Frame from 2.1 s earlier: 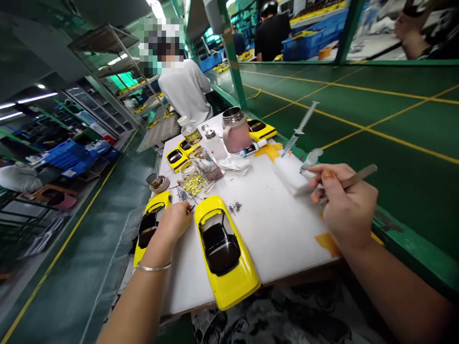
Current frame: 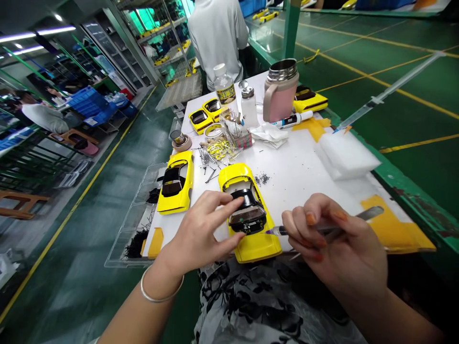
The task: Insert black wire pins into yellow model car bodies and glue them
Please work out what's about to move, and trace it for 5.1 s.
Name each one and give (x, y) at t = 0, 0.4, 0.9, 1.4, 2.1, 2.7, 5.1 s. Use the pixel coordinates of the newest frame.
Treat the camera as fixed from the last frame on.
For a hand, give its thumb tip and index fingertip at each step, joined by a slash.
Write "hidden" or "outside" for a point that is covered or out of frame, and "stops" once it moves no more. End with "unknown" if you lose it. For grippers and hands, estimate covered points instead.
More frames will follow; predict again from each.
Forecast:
glue syringe with purple tip: (316, 230) (281, 227) (276, 231) (279, 235) (310, 220) (309, 217) (378, 139)
metal tweezers: (348, 224) (297, 225) (292, 228) (295, 230) (336, 215) (342, 218) hidden
left hand: (237, 222)/(244, 197) (223, 203)/(228, 198) (222, 204)/(211, 199) (220, 204)/(214, 201) (220, 204)/(214, 202) (219, 204)/(213, 202) (246, 266)/(254, 264)
right hand: (328, 205)/(318, 227) (278, 209)/(273, 223) (271, 214)/(269, 230) (273, 217)/(271, 234) (313, 202)/(312, 215) (304, 210)/(297, 238) (277, 259)/(270, 248)

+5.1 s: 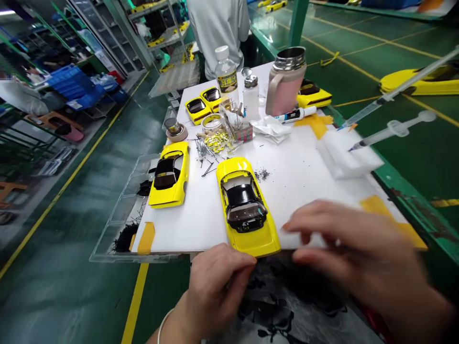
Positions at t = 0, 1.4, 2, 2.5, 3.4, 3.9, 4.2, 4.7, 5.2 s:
metal tweezers: hidden (288, 233) (285, 231) (282, 229) (288, 243) (343, 207) (367, 185) (305, 163) (300, 163)
left hand: (245, 266)/(253, 264) (223, 223)/(213, 204) (223, 223)/(213, 203) (224, 223)/(213, 203) (235, 225)/(225, 192) (232, 215)/(220, 189) (239, 219)/(225, 195) (236, 222)/(224, 198) (233, 221)/(222, 199)
right hand: (280, 261)/(273, 248) (266, 224)/(263, 227) (264, 221)/(263, 226) (262, 219)/(263, 226) (270, 227)/(261, 222) (315, 196)/(305, 201) (315, 186)/(313, 187) (278, 169)/(277, 169) (274, 168)/(276, 169)

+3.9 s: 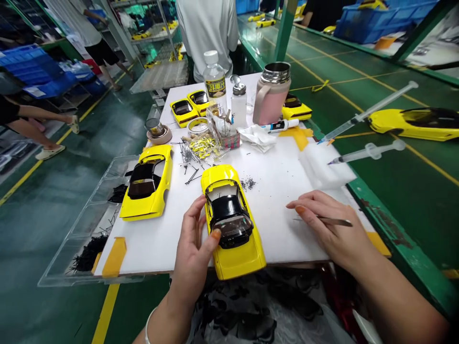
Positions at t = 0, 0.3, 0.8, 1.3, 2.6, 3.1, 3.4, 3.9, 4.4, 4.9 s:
metal tweezers: (324, 221) (346, 201) (289, 175) (285, 175) (286, 176) (283, 177) (284, 178) (284, 181) (293, 231) (294, 244)
left hand: (216, 230)/(204, 201) (223, 234)/(209, 207) stops
right hand: (299, 210)/(290, 213) (299, 200)/(298, 200) (264, 179)/(263, 179) (260, 179)/(262, 179) (261, 179)/(262, 180) (260, 182)/(260, 182) (261, 183)/(261, 182) (263, 184)/(260, 184) (268, 212)/(257, 217) (270, 223)/(256, 224)

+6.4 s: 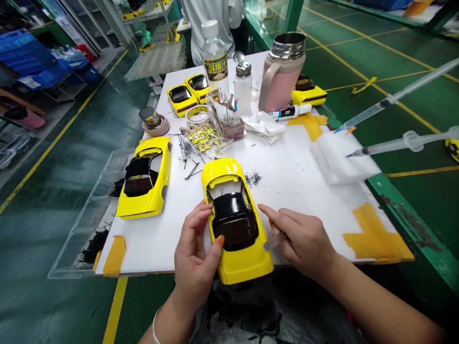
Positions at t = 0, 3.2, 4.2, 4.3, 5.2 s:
yellow model car body: (453, 149) (368, 281) (230, 221) stops
glue syringe with purple tip: (405, 143) (405, 143) (405, 143) (405, 143) (445, 157)
metal tweezers: (275, 241) hidden outside outside outside
left hand: (220, 236)/(210, 212) outside/(309, 226) (192, 172)/(192, 174) (190, 169)/(191, 172) (228, 245)/(245, 218)

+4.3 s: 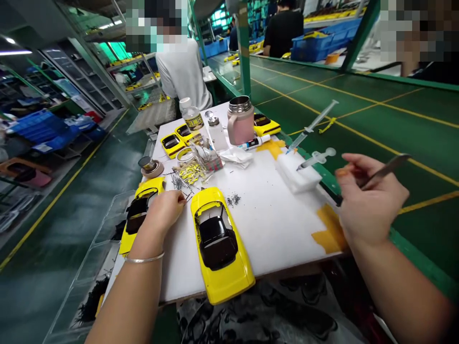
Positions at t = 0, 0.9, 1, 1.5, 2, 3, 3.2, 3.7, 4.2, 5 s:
glue syringe with purple tip: (316, 159) (324, 168) (319, 187) (295, 231) (270, 264) (241, 273) (252, 265) (270, 249) (264, 252) (271, 224)
metal tweezers: (377, 177) (358, 163) (341, 179) (318, 215) (295, 248) (253, 268) (264, 249) (281, 234) (264, 232) (289, 207)
left hand: (182, 201)/(183, 203) (214, 260)/(224, 234) (217, 262)/(230, 239) (212, 258)/(224, 235) (190, 231)/(193, 214) (189, 225)/(192, 220) stops
right hand: (334, 168)/(342, 154) (310, 177)/(320, 159) (299, 195)/(306, 183) (311, 209)/(304, 239) (282, 235)/(276, 271) (231, 262)/(229, 288) (246, 246)/(246, 271) (263, 230)/(265, 250) (240, 237)/(243, 261) (269, 203)/(269, 225)

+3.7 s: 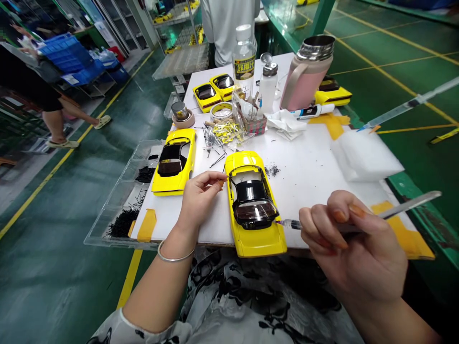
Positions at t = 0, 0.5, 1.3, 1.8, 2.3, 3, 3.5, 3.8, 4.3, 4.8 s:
glue syringe with purple tip: (330, 226) (323, 227) (323, 203) (321, 206) (319, 203) (402, 138) stops
metal tweezers: (391, 212) (369, 204) (391, 185) (391, 185) (387, 184) outside (400, 216) (330, 291) (320, 245) (306, 243)
black wire pin: hidden hidden (224, 171) (225, 170) (224, 170) (213, 167) (253, 248) (267, 261) (264, 226) (262, 221)
left hand: (225, 182)/(227, 178) (226, 183)/(227, 178) (226, 181)/(225, 177) (225, 181)/(224, 177) (224, 181)/(223, 177) (218, 175)/(211, 167) (238, 250)/(248, 251) (256, 270)/(266, 271) (225, 229)/(227, 219) (227, 221)/(226, 207)
right hand: (350, 203)/(344, 226) (320, 203)/(313, 229) (354, 176)/(346, 200) (353, 177)/(347, 203) (354, 175)/(349, 199) outside/(430, 120) unknown

